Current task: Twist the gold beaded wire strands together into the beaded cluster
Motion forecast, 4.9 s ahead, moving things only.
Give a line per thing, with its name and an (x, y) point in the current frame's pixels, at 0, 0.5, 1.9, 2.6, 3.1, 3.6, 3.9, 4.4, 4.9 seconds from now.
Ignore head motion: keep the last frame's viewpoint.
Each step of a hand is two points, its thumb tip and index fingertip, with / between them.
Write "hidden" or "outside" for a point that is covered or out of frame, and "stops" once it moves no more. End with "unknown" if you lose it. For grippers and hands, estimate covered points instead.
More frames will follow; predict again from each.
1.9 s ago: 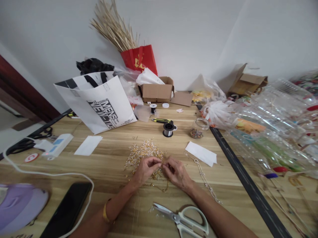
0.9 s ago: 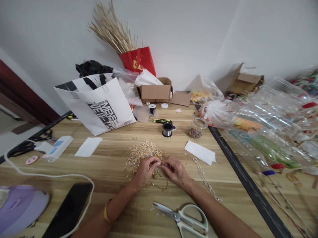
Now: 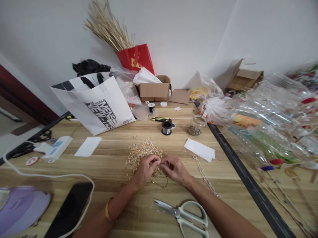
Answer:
thin gold beaded wire strand: (160, 163) (161, 162) (164, 157) stops
right hand: (162, 166)/(162, 167) (163, 163)/(162, 165) (167, 158)/(166, 160) stops

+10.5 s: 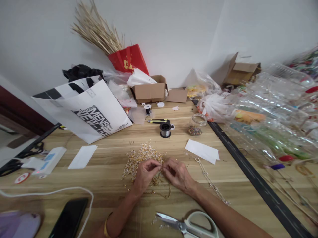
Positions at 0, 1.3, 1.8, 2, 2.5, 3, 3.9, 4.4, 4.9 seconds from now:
right hand: (165, 169)/(164, 172) (166, 170)/(165, 172) (165, 171)/(165, 174) (165, 171)/(165, 174) (166, 171)/(165, 174) (165, 169)/(165, 172) (165, 168)/(165, 172) (168, 163)/(164, 163) (165, 167)/(164, 166)

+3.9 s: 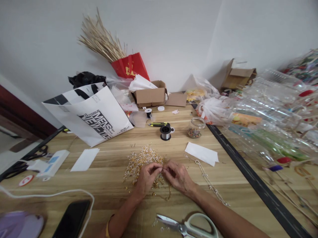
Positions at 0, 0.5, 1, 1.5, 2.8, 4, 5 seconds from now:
thin gold beaded wire strand: (162, 169) (163, 164) (163, 166) (167, 167) (168, 168) stops
left hand: (162, 169)/(163, 169) (160, 167)/(162, 169) (161, 167)/(162, 169) (166, 177)/(167, 177) (169, 182)/(171, 186) (167, 184)/(172, 181) (166, 182)/(171, 181)
right hand: (165, 170)/(165, 174) (168, 165)/(164, 165) (165, 168)/(164, 168) (168, 165)/(167, 167) (169, 163)/(169, 166) (172, 160)/(170, 162) (172, 160)/(171, 162)

